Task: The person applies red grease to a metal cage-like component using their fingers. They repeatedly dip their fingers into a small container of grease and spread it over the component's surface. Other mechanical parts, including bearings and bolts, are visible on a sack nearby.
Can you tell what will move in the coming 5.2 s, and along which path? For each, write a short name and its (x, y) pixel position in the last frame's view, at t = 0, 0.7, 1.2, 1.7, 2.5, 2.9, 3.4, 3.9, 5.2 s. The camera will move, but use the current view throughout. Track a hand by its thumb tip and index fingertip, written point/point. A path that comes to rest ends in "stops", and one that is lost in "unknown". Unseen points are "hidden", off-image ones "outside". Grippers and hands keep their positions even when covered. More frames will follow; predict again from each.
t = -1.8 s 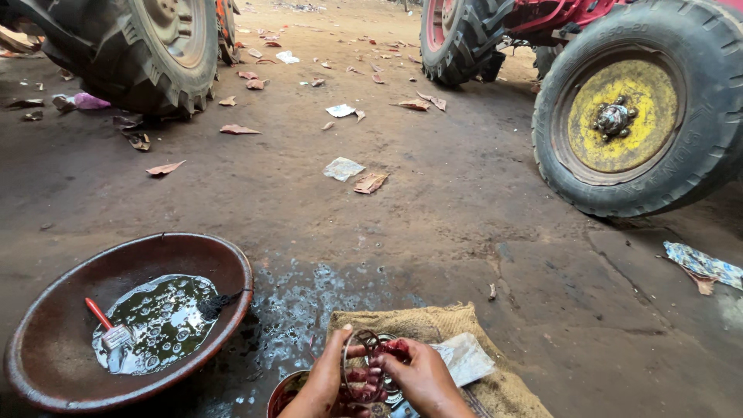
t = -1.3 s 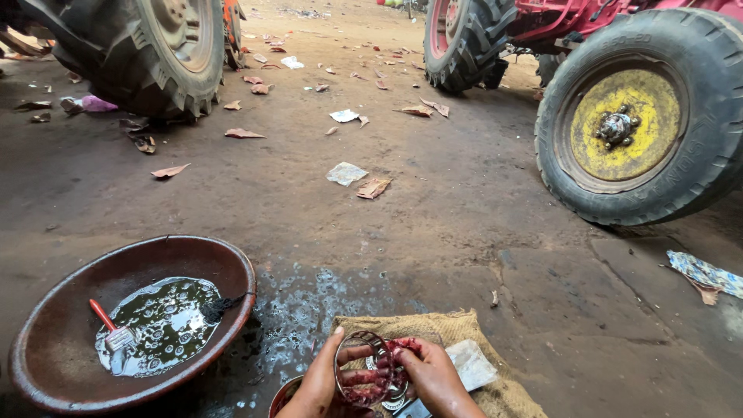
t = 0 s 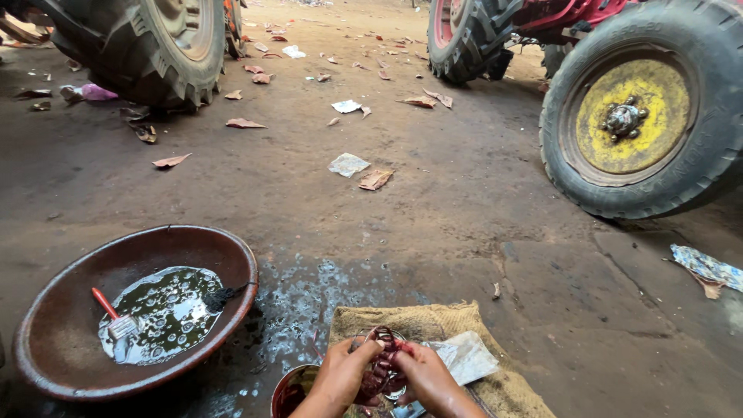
metal roller bearing cage: (376, 360) (371, 359) (354, 356) (352, 350) (356, 349) (359, 337) (369, 327) (362, 322) (362, 321)
left hand: (377, 341)/(379, 348) (369, 346)/(369, 357) (353, 338)/(357, 341) (348, 331)/(354, 326) (353, 324)/(362, 309) (353, 315)/(365, 298) (362, 306)/(372, 285) (352, 297)/(364, 284) (358, 301)/(365, 281)
right hand: (393, 356)/(384, 355) (402, 361)/(402, 339) (374, 409)/(359, 372) (358, 404)/(346, 376) (357, 406)/(350, 363) (353, 396)/(351, 358) (354, 375)/(361, 352) (367, 374)/(370, 335) (362, 365)/(355, 340)

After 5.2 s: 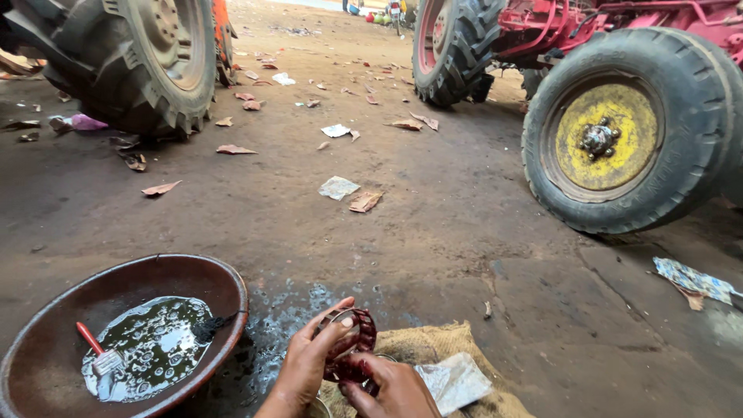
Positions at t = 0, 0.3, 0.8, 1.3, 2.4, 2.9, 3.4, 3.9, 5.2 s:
left hand: (345, 322)/(352, 301) (336, 317)/(344, 298) (336, 314)/(343, 298) (339, 319)/(347, 301) (353, 321)/(360, 302) (342, 319)/(354, 300) (348, 321)/(357, 301) (350, 320)/(358, 304) (355, 326)/(366, 312)
right hand: (349, 388)/(342, 362) (354, 379)/(344, 360) (380, 351)/(364, 345) (379, 348)/(364, 345) (356, 380)/(348, 353) (389, 344)/(387, 339) (357, 387)/(349, 366) (368, 387)/(367, 341) (374, 383)/(370, 356)

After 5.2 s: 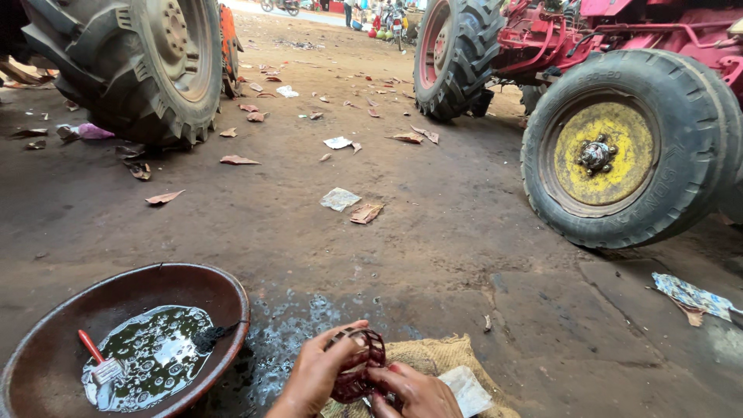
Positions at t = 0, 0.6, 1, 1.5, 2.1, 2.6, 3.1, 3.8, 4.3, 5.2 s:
metal roller bearing cage: (355, 363) (351, 359) (362, 371) (357, 381) (359, 356) (343, 367) (344, 379) (349, 379) (353, 377) (358, 382)
left hand: (355, 340)/(366, 326) (349, 336)/(357, 321) (362, 354)/(367, 337) (364, 361)/(372, 348) (364, 339)/(368, 323) (351, 353)/(356, 339) (346, 359)/(349, 348) (350, 362)/(354, 359) (353, 364)/(353, 365) (355, 372)/(353, 373)
right hand: (373, 398)/(369, 370) (398, 360)/(398, 352) (355, 393)/(371, 343) (384, 367)/(387, 361) outside outside (395, 365)/(392, 359) (368, 366)/(375, 353) (374, 365)/(374, 346) (373, 368)/(370, 355)

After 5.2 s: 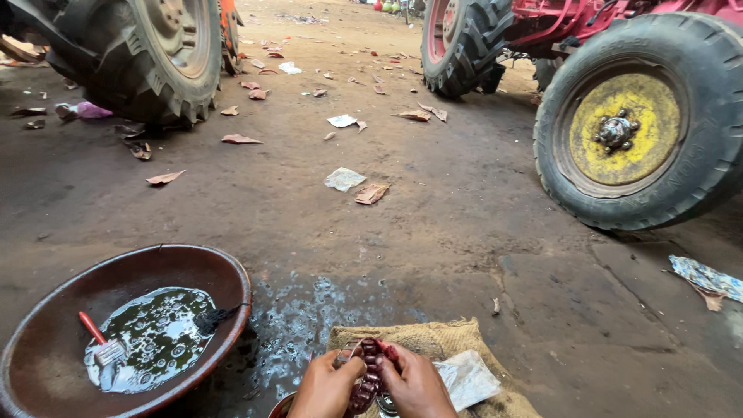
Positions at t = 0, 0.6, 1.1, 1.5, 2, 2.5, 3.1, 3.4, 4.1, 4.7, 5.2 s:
metal roller bearing cage: (363, 374) (369, 378) (369, 375) (368, 375) (363, 377) (353, 378) (337, 380) (346, 380) (340, 373) (333, 374) (340, 372)
left hand: (360, 364)/(358, 364) (363, 364)/(360, 366) (361, 360)/(361, 364) (363, 360)/(368, 365) (357, 357)/(338, 355) (349, 361)/(345, 362) (333, 357)/(327, 354) (342, 363)/(338, 362) (350, 347)/(340, 347) (343, 348)/(330, 345) (352, 346)/(350, 345)
right hand: (380, 360)/(376, 346) (372, 367)/(369, 362) (373, 365)/(368, 349) (377, 359)/(377, 344) (368, 370)/(360, 364) (405, 332)/(370, 343) (375, 357)/(352, 384) (383, 347)/(363, 377) (375, 358)/(353, 375) (405, 409)/outside outside

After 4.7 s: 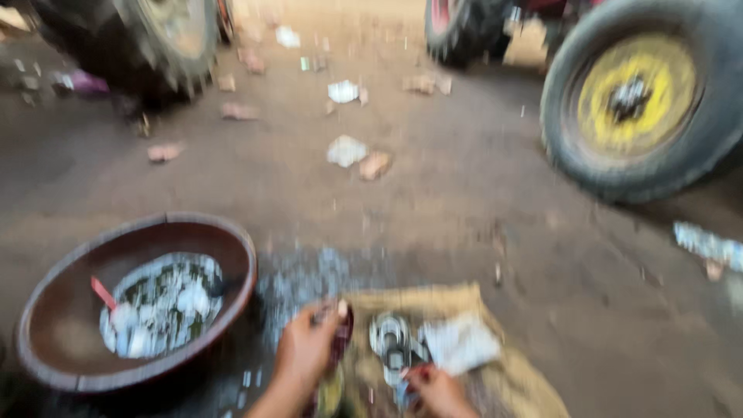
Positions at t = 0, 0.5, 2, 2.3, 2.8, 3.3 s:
metal roller bearing cage: (333, 334) (340, 332) (354, 335) (360, 333) stops
left hand: (342, 310)/(330, 308) (352, 308)/(349, 308) (353, 328)/(357, 323) (357, 329)/(365, 321) (357, 333)/(362, 328) (362, 331)/(368, 327)
right hand: (403, 370)/(407, 383) outside (370, 322)/(376, 305) (373, 318)/(375, 302) (372, 317)/(373, 294) (378, 312)/(375, 291)

